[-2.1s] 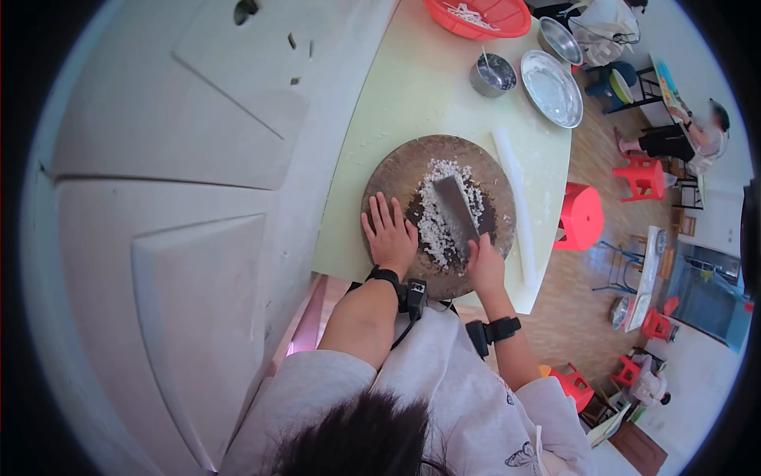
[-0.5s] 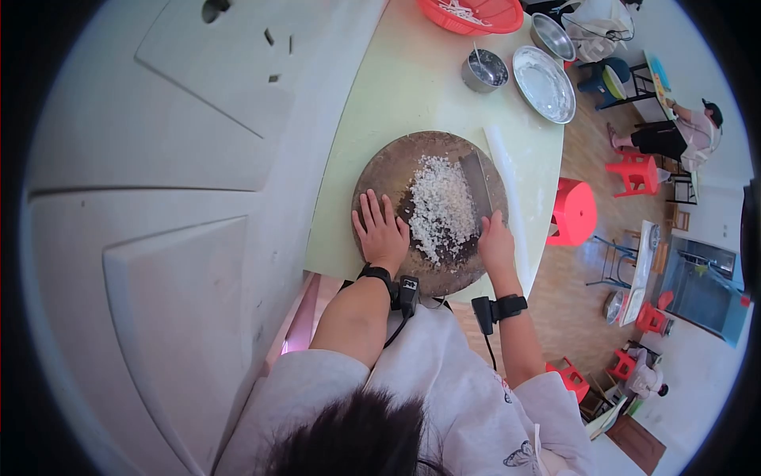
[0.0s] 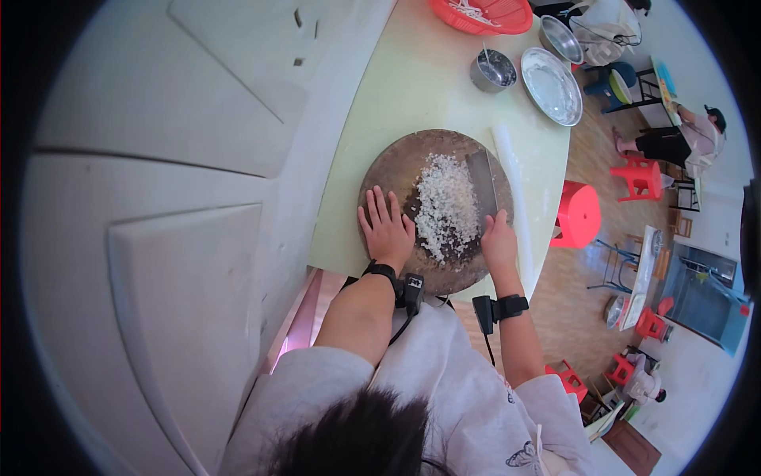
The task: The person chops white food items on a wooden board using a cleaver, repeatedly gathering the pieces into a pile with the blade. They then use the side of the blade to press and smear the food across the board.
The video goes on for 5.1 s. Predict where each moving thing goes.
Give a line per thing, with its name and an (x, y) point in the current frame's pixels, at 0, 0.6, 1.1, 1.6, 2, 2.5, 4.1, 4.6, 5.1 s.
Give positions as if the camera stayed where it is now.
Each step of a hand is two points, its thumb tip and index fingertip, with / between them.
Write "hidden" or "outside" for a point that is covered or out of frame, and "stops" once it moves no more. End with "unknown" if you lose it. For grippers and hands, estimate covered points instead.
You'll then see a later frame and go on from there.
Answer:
steel cleaver: (484, 186) (486, 186) (480, 188) (478, 186) (471, 188) (464, 192) (452, 191) (444, 191) (439, 194)
right hand: (490, 217)/(497, 220) (487, 220)/(495, 223) (479, 221)/(487, 224) (480, 222)/(487, 225) (478, 223)/(485, 224) (471, 225)/(479, 228) (457, 224)/(463, 226) (447, 226)/(454, 228) (442, 233)/(448, 230)

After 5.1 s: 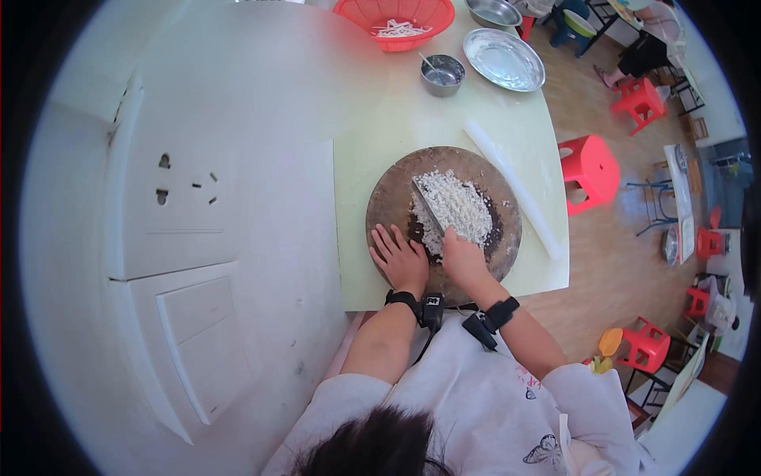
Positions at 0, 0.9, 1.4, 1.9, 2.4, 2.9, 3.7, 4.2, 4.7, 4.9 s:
steel cleaver: (432, 211) (432, 215) (435, 210) (443, 205) (448, 198) (459, 196) (459, 184) (443, 223) (434, 231) (431, 226)
right hand: (447, 245)/(452, 240) (450, 250)/(452, 239) (457, 244)/(456, 233) (467, 238)/(464, 226) (475, 231)/(473, 220) (481, 231)/(479, 220) (486, 213)/(483, 203) (475, 246)/(471, 237) (462, 249)/(466, 245) (458, 252)/(463, 247)

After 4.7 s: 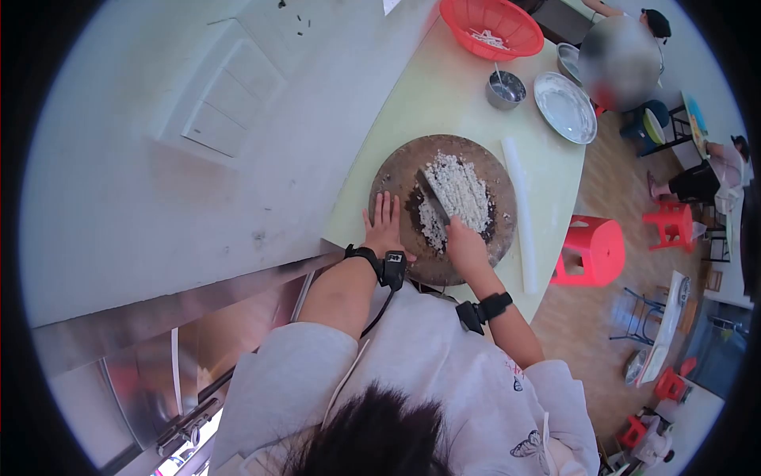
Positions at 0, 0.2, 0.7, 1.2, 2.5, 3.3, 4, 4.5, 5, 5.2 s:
steel cleaver: (434, 200) (434, 195) (431, 202) (432, 212) (455, 170) (445, 181) (450, 188) (446, 191) (450, 196) (452, 199)
right hand: (450, 227)/(456, 227) (446, 228)/(453, 228) (442, 237)/(448, 235) (445, 243)/(451, 241) (485, 171)/(478, 168) (477, 179)/(465, 174) (483, 185)/(472, 181) (479, 188)/(468, 184) (480, 196)/(473, 194) (484, 198)/(477, 195)

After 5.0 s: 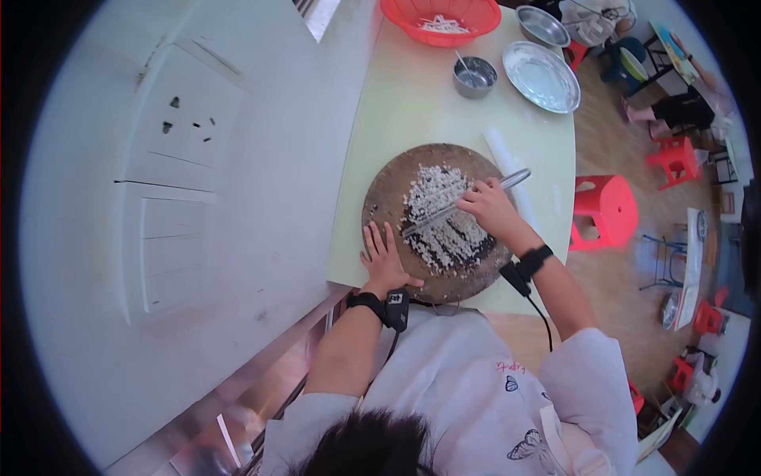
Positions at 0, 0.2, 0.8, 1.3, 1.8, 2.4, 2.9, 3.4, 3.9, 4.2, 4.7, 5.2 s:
steel cleaver: (441, 214) (444, 217) (448, 223) (452, 216) (451, 220) (447, 222) (467, 221) (471, 222) (473, 211) (475, 211) (476, 211) (473, 224)
right hand: (472, 206)/(464, 206) (477, 207)/(468, 206) (480, 221)/(471, 219) (484, 215)/(477, 212) (487, 220)/(476, 216) (476, 230)/(468, 225) (490, 251)/(489, 238) (492, 245)/(494, 244) (494, 242)/(497, 237) (495, 244)/(497, 238) (498, 253)/(500, 246) (497, 262)/(498, 254)

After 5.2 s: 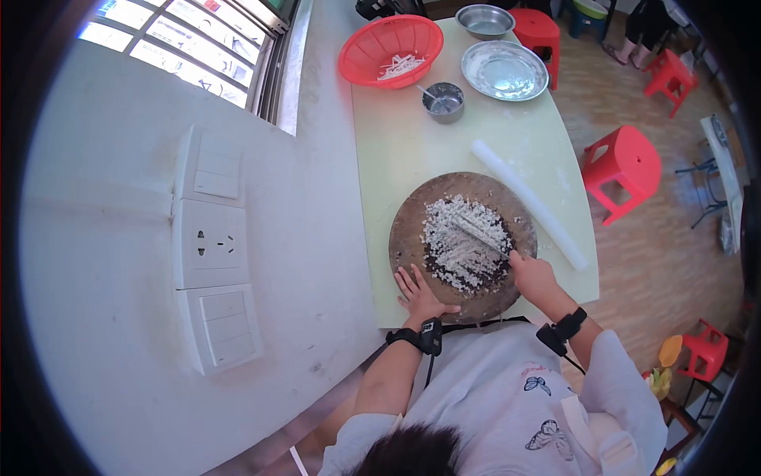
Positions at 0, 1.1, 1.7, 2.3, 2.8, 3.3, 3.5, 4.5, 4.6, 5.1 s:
steel cleaver: (484, 240) (484, 246) (469, 247) (464, 266) (455, 267) (458, 247) (458, 246) (481, 234) (475, 239) (483, 268)
right hand: (518, 268)/(516, 260) (518, 276)/(513, 265) (501, 272)/(506, 270) (495, 286)/(490, 278) (488, 287)/(487, 281) (488, 272)/(492, 268) (489, 273)/(492, 268) (507, 251)/(512, 250) (504, 255)/(510, 253) (500, 274)/(501, 269)

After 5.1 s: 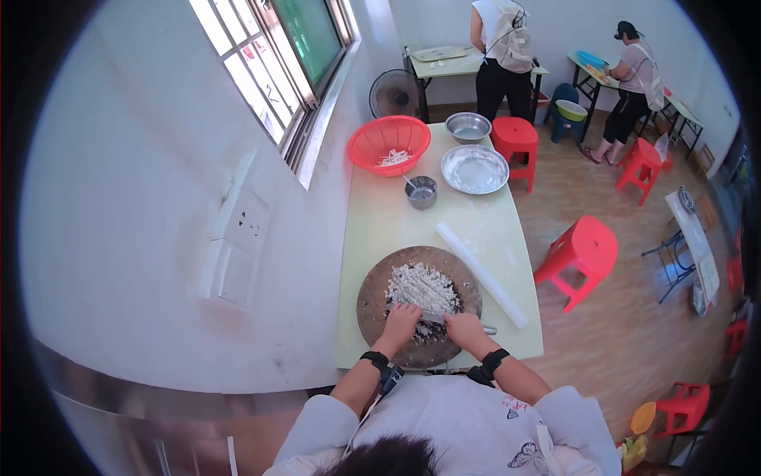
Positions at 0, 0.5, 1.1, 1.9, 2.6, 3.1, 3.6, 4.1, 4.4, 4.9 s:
steel cleaver: (433, 318) (409, 250) (427, 296) (423, 303) (424, 307) (429, 309) (429, 320) (435, 313) (437, 313) (443, 312)
left hand: (415, 318)/(419, 314) (390, 257)/(393, 257) (406, 300)/(412, 296) (405, 303)/(407, 301) (406, 308)/(409, 307) (408, 316)/(413, 313) (411, 323)/(414, 319) (415, 317)/(419, 313) (422, 316)/(423, 312) (430, 307)/(432, 305)
right hand: (447, 324)/(449, 321) (421, 258)/(425, 256) (444, 307)/(440, 300) (437, 311)/(436, 307) (439, 319)/(440, 316) (440, 322)/(444, 318) (431, 326)/(447, 323) (434, 320)/(454, 317) (439, 318)/(459, 317) (448, 315)/(467, 317)

